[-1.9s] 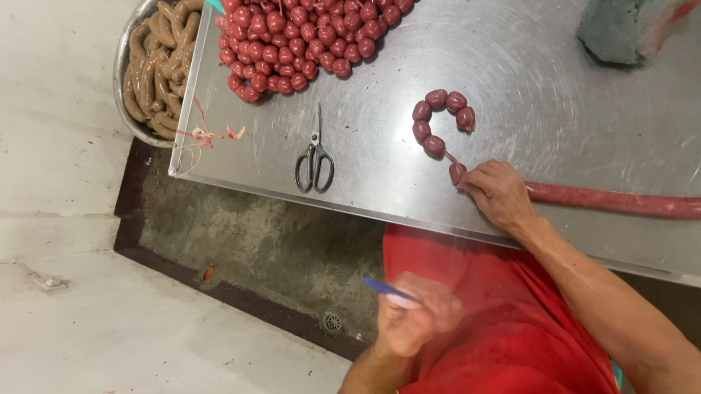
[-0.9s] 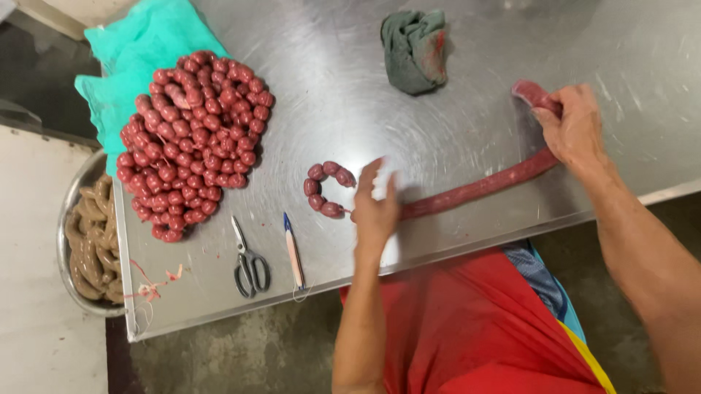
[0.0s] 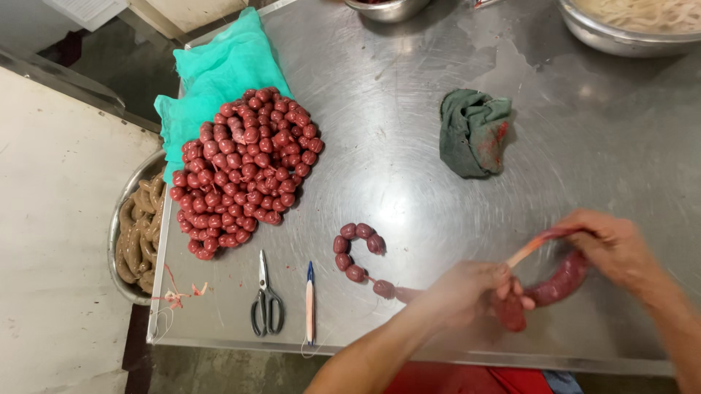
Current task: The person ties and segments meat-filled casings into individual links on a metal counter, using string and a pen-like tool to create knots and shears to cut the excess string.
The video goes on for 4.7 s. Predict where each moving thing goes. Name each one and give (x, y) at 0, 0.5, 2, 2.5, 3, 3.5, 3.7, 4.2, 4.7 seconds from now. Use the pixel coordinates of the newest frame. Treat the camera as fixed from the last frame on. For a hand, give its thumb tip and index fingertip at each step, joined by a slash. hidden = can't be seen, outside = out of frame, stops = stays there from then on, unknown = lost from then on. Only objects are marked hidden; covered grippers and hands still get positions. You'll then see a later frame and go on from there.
blue netting needle wound with string: (310, 304) (310, 304) (335, 239) (326, 337) (384, 282) (446, 223) (411, 215) (389, 254) (377, 274)
red sausage tied into links: (422, 297) (434, 284) (434, 284) (391, 294) (411, 291) (402, 282) (406, 291) (398, 285) (399, 289)
small lump of red meat: (510, 313) (421, 147) hidden hidden hidden hidden hidden hidden hidden
left hand: (505, 267)/(499, 289) (405, 126)/(410, 122) (320, 242)/(317, 237) (259, 358)/(269, 349) (378, 328)/(368, 313) (408, 253)/(404, 252) (352, 271)/(359, 265) (356, 281)/(348, 266) (321, 320)/(326, 307)
right hand: (573, 237)/(556, 232) (640, 216)/(634, 213) (511, 247)/(516, 214) (386, 309)/(401, 305) (406, 314)/(409, 303) (401, 324)/(391, 301) (403, 318)/(394, 296) (382, 302)/(383, 284) (384, 307)/(388, 290)

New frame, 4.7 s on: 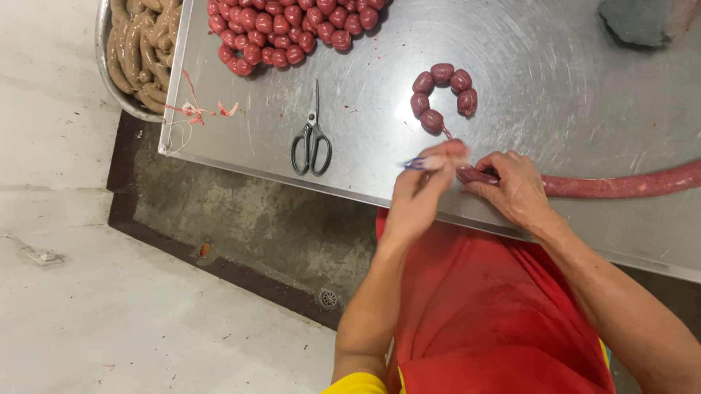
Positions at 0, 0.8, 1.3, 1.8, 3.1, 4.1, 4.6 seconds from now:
blue netting needle wound with string: (434, 163) (420, 264) (360, 185) (520, 122) (466, 216) (501, 175) (586, 140)
red sausage tied into links: (476, 176) (479, 167) (483, 160) (494, 173) (478, 167) (488, 158) (477, 169)
left hand: (445, 170)/(453, 158) (430, 284)/(449, 271) (372, 200)/(368, 179) (508, 142)/(495, 125) (466, 234)/(475, 215) (461, 155)/(458, 142) (577, 156)/(572, 151)
right hand: (471, 186)/(481, 170) (472, 178)/(485, 165) (487, 169)/(491, 164) (499, 191)/(493, 166) (485, 182)/(485, 174) (500, 177)/(509, 164) (491, 212)/(491, 177)

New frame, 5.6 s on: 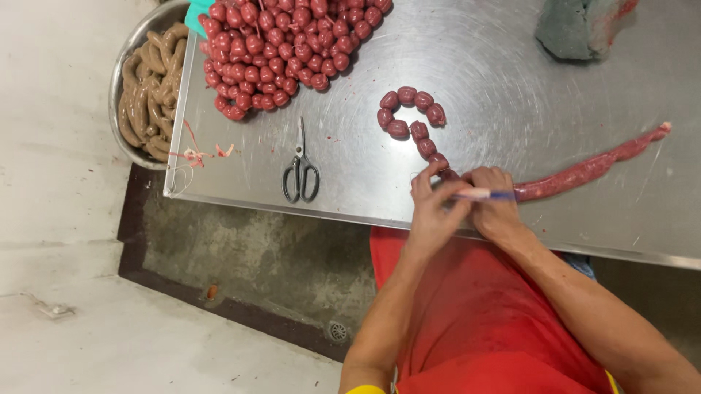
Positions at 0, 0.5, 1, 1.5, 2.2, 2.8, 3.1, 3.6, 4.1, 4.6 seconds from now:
blue netting needle wound with string: (473, 194) (331, 387) (382, 224) (518, 131) (430, 157) (377, 296) (304, 253) (500, 171) (443, 166) (475, 195)
red sausage tied into links: (449, 175) (452, 174) (450, 165) (440, 171) (449, 177) (450, 167) (452, 168) (436, 154) (440, 161) (432, 166)
left hand: (468, 199)/(466, 183) (349, 391)/(379, 390) (384, 232)/(382, 215) (521, 150)/(505, 141) (449, 184)/(442, 162) (396, 331)/(410, 318) (330, 254)/(339, 239) (487, 177)/(479, 158) (447, 182)/(445, 167) (469, 205)/(471, 185)
right hand: (455, 194)/(461, 183) (453, 190)/(459, 183) (481, 189)/(485, 169) (468, 204)/(468, 178) (464, 203)/(471, 182) (459, 200)/(469, 185) (470, 180)/(473, 174) (491, 205)/(488, 178) (480, 215)/(477, 191) (471, 210)/(472, 191)

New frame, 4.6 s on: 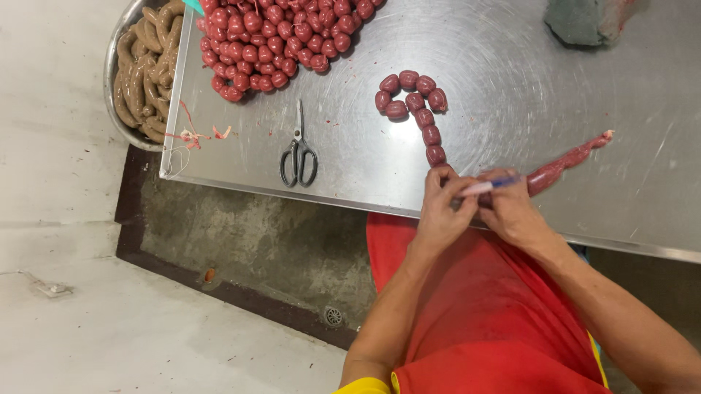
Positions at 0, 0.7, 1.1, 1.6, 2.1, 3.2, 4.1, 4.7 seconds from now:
blue netting needle wound with string: (480, 188) (400, 274) (241, 231) (444, 184) (278, 201) (433, 93) (432, 198) (267, 207)
red sausage tied into links: (436, 156) (440, 151) (444, 140) (453, 142) (444, 136) (455, 148) (438, 143) (438, 133)
left hand: (473, 198)/(476, 178) (419, 281)/(427, 283) (246, 247)/(267, 229) (437, 195)/(432, 177) (284, 196)/(302, 208) (424, 72)/(439, 72) (427, 210)/(425, 190) (264, 205)/(286, 205)
right hand: (475, 204)/(477, 183) (467, 199)/(469, 197) (482, 176)/(487, 186) (478, 182)/(484, 173) (504, 174)/(506, 173) (483, 171)/(482, 177) (471, 178)/(468, 171) (487, 172)/(483, 173)

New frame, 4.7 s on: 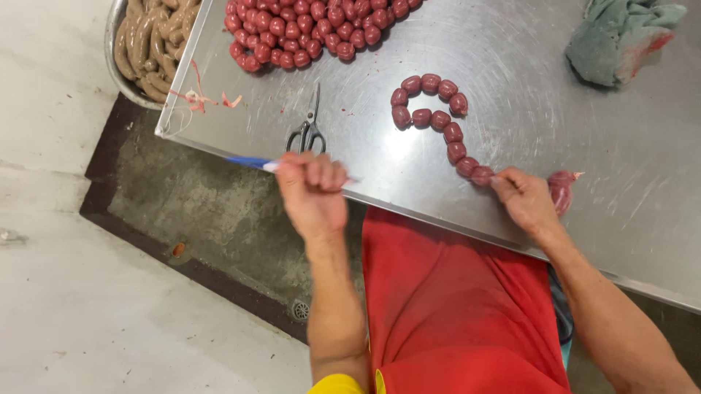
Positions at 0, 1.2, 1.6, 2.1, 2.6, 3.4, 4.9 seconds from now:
blue netting needle wound with string: (285, 169) (471, 156) (499, 228) (425, 208) (483, 187) (359, 183) (378, 164)
black-handled scissors: (309, 126) (309, 126) (309, 126) (309, 126) (309, 126) (309, 126) (445, 207)
left hand: (281, 166)/(305, 170) (483, 166)/(479, 147) (514, 230)/(511, 223) (432, 208)/(434, 204) (492, 203)/(493, 177) (358, 169)/(376, 184) (450, 224)/(459, 206)
right hand: (493, 179)/(488, 181) (483, 183)/(483, 186) (490, 183)/(482, 187) (483, 168)/(478, 178) (489, 209)/(482, 201) (500, 184)/(509, 189) (505, 190)/(495, 187)

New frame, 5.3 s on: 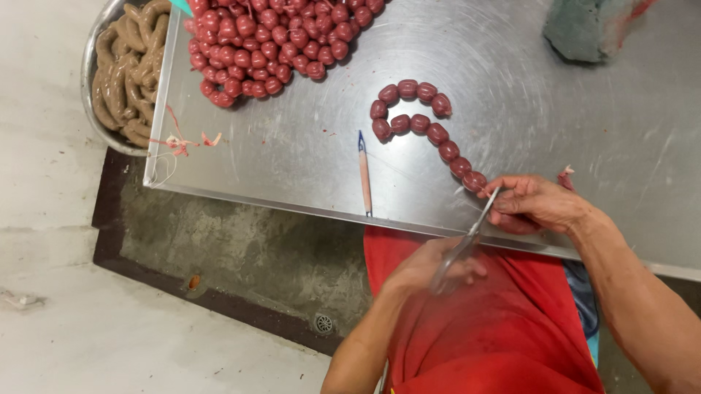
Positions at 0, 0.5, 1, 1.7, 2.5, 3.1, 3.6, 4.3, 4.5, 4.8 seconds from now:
black-handled scissors: (467, 241) (370, 228) (368, 224) (388, 222) (400, 219) (402, 218) (403, 220) (403, 223) (352, 226) (278, 194)
red sausage tied into links: (437, 134) (405, 130) (407, 134) (417, 150) (423, 154) (424, 155) (423, 153) (423, 157) (426, 153) (444, 164)
left hand: (472, 269)/(479, 241) (390, 239)/(398, 211) (387, 231)/(395, 209) (413, 230)/(422, 211) (421, 228)/(430, 212) (421, 226)/(430, 210) (423, 227)/(432, 215) (423, 230)/(430, 214) (370, 227)/(359, 209) (289, 205)/(267, 191)
right hand: (498, 203)/(484, 199) (448, 157)/(450, 136) (391, 157)/(393, 144) (407, 165)/(408, 148) (417, 165)/(413, 155) (417, 166)/(412, 157) (418, 165)/(411, 156) (418, 167)/(413, 158) (420, 169)/(416, 149) (444, 173)/(446, 167)

